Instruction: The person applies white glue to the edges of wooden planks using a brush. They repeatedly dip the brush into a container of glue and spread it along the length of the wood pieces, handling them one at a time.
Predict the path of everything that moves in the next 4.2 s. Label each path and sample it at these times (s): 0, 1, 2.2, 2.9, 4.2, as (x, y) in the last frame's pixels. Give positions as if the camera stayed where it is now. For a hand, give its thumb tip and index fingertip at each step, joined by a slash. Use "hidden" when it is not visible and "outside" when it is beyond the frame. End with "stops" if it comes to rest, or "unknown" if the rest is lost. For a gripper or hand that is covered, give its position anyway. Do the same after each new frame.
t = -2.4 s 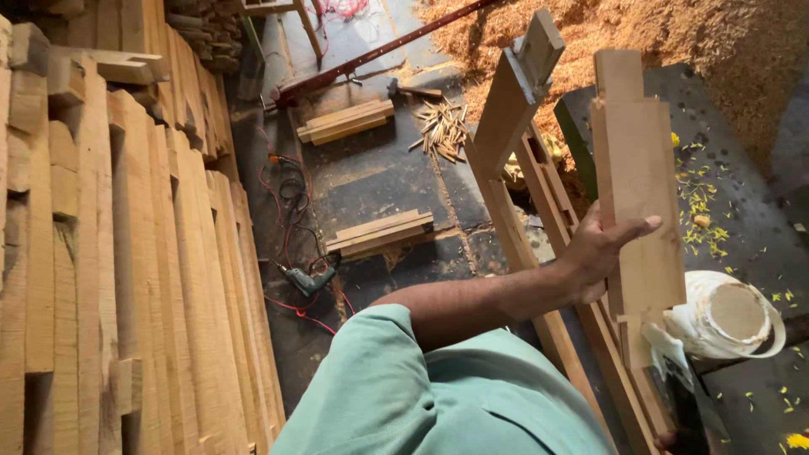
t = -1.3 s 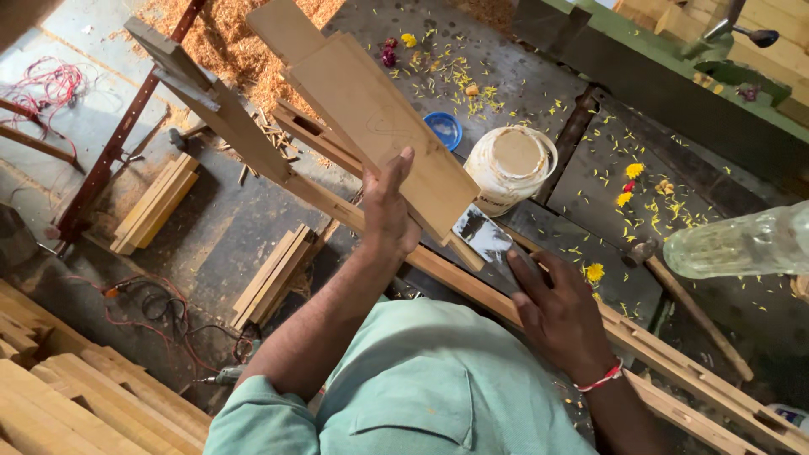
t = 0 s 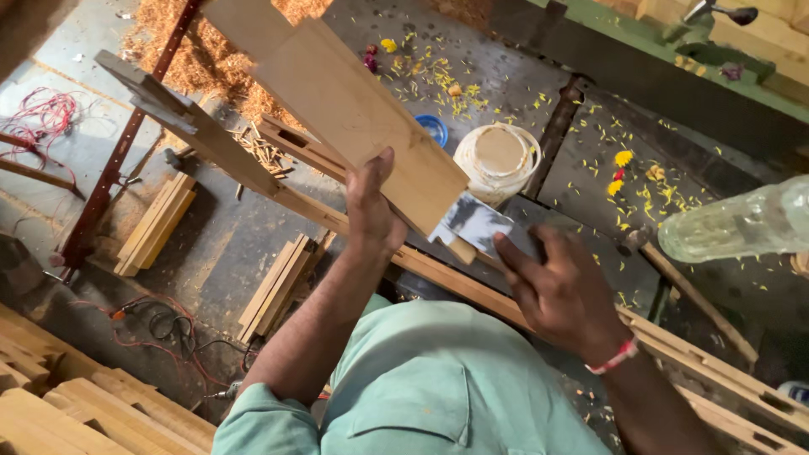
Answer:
short wooden plank with tenons: (354, 126) (345, 125) (336, 117) (342, 114) (388, 155)
flat metal glue scraper: (496, 234) (497, 270) (526, 258) (520, 236) (505, 254)
left hand: (384, 157)/(380, 133) (371, 148)/(372, 129) (364, 145)/(363, 124) (372, 150)/(371, 123) (423, 184)/(421, 160)
right hand: (515, 280)/(503, 243) (517, 309)/(500, 270) (540, 302)/(526, 263) (540, 284)/(528, 245) (517, 294)/(508, 248)

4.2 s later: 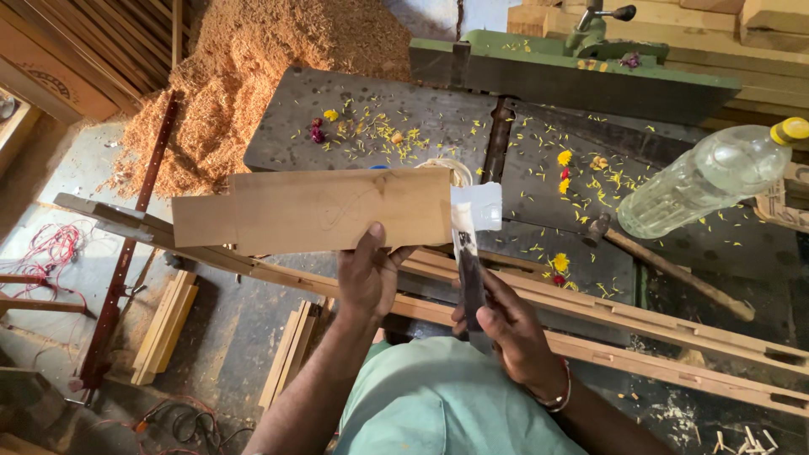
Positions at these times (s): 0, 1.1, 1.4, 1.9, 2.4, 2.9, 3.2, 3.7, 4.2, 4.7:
short wooden plank with tenons: (339, 210) (342, 214) (340, 211) (337, 204) (337, 202) (338, 180) (344, 179) (325, 179) (316, 177) (327, 176)
flat metal glue scraper: (470, 272) (488, 253) (484, 269) (489, 299) (533, 264) (528, 299) (498, 299) (491, 297) (516, 298) (549, 282)
left hand: (375, 228)/(371, 206) (378, 236)/(380, 217) (371, 231)/(371, 210) (367, 223)/(364, 202) (355, 229)/(368, 204) (307, 202)/(348, 170) (308, 183)/(357, 157) (291, 188)/(328, 154) (286, 189)/(324, 156) (293, 175)/(335, 152)
right hand: (488, 307)/(474, 265) (509, 281)/(487, 244) (505, 305)/(482, 269) (514, 328)/(489, 290) (568, 295)/(528, 259) (564, 337)/(535, 296) (549, 330)/(513, 299) (544, 328)/(510, 298) (556, 330)/(522, 299) (585, 333)/(559, 287)

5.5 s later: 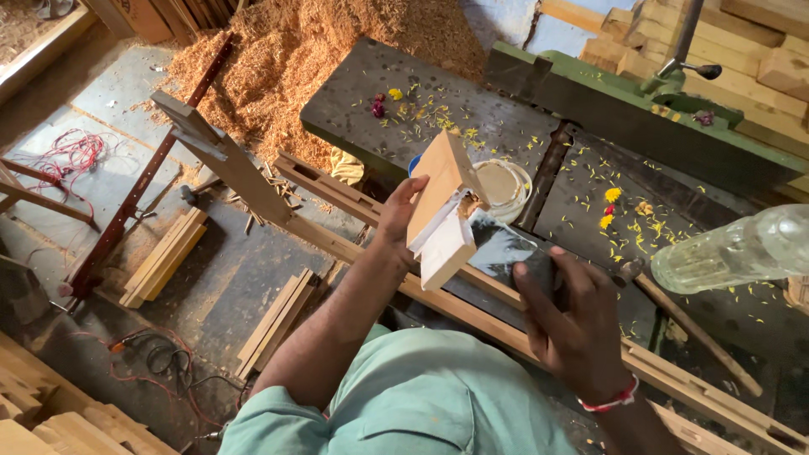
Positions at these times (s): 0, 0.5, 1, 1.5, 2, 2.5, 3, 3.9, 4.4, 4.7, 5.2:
short wooden plank with tenons: (440, 196) (435, 205) (432, 200) (428, 203) (402, 154) (399, 145) (377, 137) (365, 123) (361, 120) (363, 121) (351, 128)
flat metal glue scraper: (508, 253) (538, 254) (495, 272) (503, 265) (527, 277) (510, 299) (509, 286) (458, 271) (493, 254) (493, 272) (464, 250)
left hand: (423, 179)/(454, 182) (414, 183)/(445, 184) (410, 182)/(439, 182) (404, 182)/(438, 180) (384, 151)/(424, 156) (370, 151)/(414, 118) (356, 147)/(392, 106) (344, 134)/(383, 103) (339, 131)/(375, 96) (337, 134)/(374, 100) (323, 138)/(366, 109)
right hand: (532, 299)/(517, 270) (560, 303)/(543, 263) (526, 322)/(508, 281) (530, 320)/(511, 275) (558, 336)/(544, 288) (528, 348)/(518, 304) (531, 343)/(521, 292) (471, 322)/(467, 273) (492, 300)/(492, 255) (490, 325)/(491, 276) (475, 301)/(471, 253)

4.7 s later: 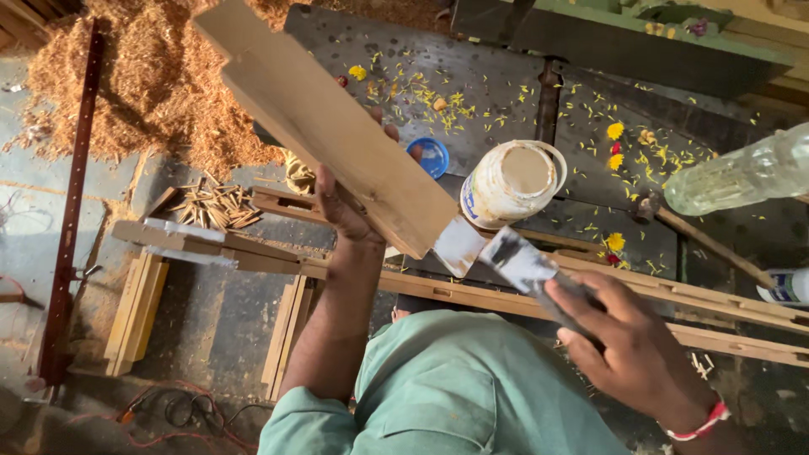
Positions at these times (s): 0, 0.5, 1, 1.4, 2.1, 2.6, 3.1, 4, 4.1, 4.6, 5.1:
short wooden plank with tenons: (339, 142) (322, 152) (314, 156) (319, 167) (322, 234) (250, 389) (294, 373) (328, 312) (329, 316) (364, 327) (380, 338)
flat metal glue scraper: (540, 278) (502, 263) (508, 285) (571, 267) (597, 187) (511, 171) (466, 166) (558, 140) (571, 145) (570, 186) (488, 264)
left hand: (318, 173)/(339, 105) (296, 179)/(330, 120) (296, 181)/(323, 119) (288, 184)/(324, 124) (365, 303)/(310, 238) (317, 405)/(247, 392) (341, 400)/(264, 375) (358, 371)/(315, 317) (354, 370)/(325, 319) (356, 310)/(346, 289) (385, 303)/(376, 281)
right hand: (554, 335)/(542, 285) (531, 315)/(514, 267) (533, 332)/(514, 283) (595, 311)/(579, 268) (637, 203)/(644, 197) (525, 167)/(523, 161) (464, 166)/(460, 159) (589, 91)/(588, 104) (608, 98)/(604, 108) (602, 226)/(595, 189) (547, 287)/(530, 274)

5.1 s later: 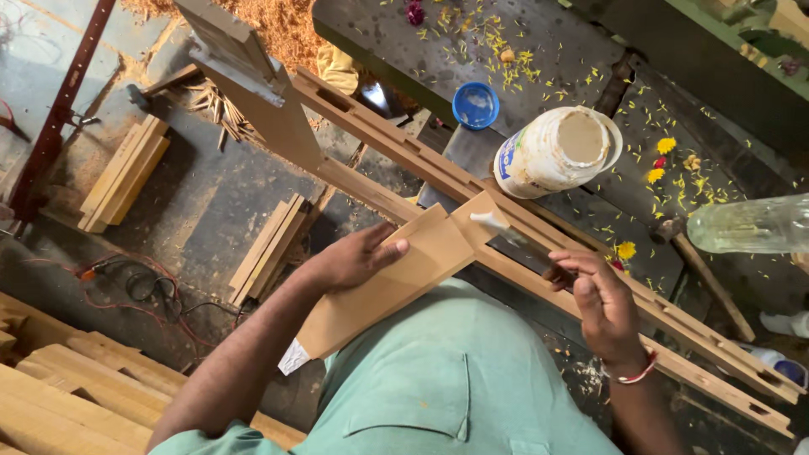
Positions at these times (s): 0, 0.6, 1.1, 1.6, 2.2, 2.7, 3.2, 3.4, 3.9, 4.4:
flat metal glue scraper: (521, 241) (510, 248) (498, 243) (515, 200) (519, 203) (472, 248) (464, 226) (465, 234) (487, 223) (485, 197)
left hand: (404, 246)/(393, 225) (407, 246)/(393, 224) (396, 240)/(393, 239) (398, 242)/(388, 229) (391, 241)/(384, 234) (387, 239)/(384, 239) (394, 246)/(385, 237) (395, 247)/(384, 238) (385, 235)/(385, 237) (393, 242)/(384, 238)
right hand: (576, 281)/(560, 263) (528, 301)/(521, 270) (518, 303)/(509, 264) (518, 255)/(516, 219) (520, 250)/(521, 213) (498, 285)/(487, 253) (501, 274)/(483, 244) (506, 274)/(486, 242) (501, 281)/(498, 242) (498, 255)/(496, 216)

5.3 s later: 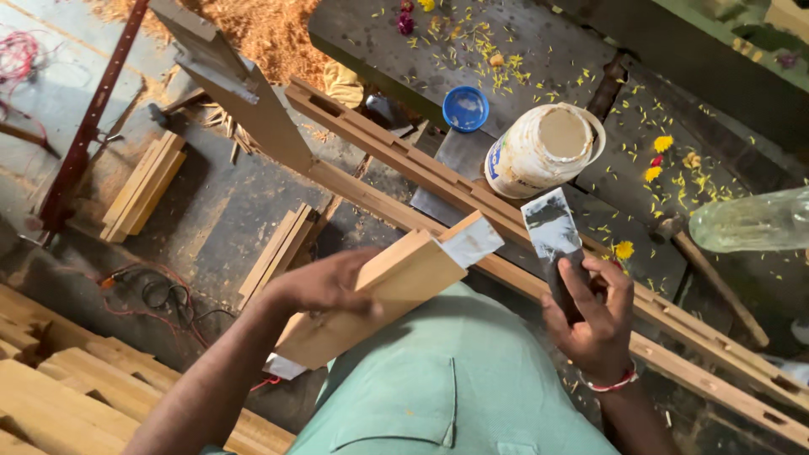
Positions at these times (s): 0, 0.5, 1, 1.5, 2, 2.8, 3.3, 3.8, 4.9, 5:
short wooden plank with tenons: (373, 298) (404, 294) (406, 285) (397, 277) (396, 278) (189, 267) (144, 280) (169, 288) (257, 238) (257, 237)
flat metal glue scraper: (560, 250) (507, 228) (539, 231) (544, 256) (544, 261) (624, 129) (600, 125) (528, 128) (631, 111) (628, 130)
left hand: (375, 313)/(396, 268) (402, 327)/(418, 246) (402, 313)/(423, 239) (402, 304)/(414, 233) (408, 303)/(416, 237) (235, 319)/(190, 224) (54, 359)/(32, 257) (70, 362)/(81, 257) (189, 294)/(234, 235) (190, 293)/(237, 236)
right hand: (546, 295)/(564, 264) (500, 284)/(519, 254) (540, 279)/(552, 252) (564, 315)/(562, 269) (588, 332)/(562, 285) (661, 177)/(670, 176) (637, 131)/(634, 129) (536, 124)/(539, 121) (655, 125)/(659, 123) (660, 128)/(664, 125)

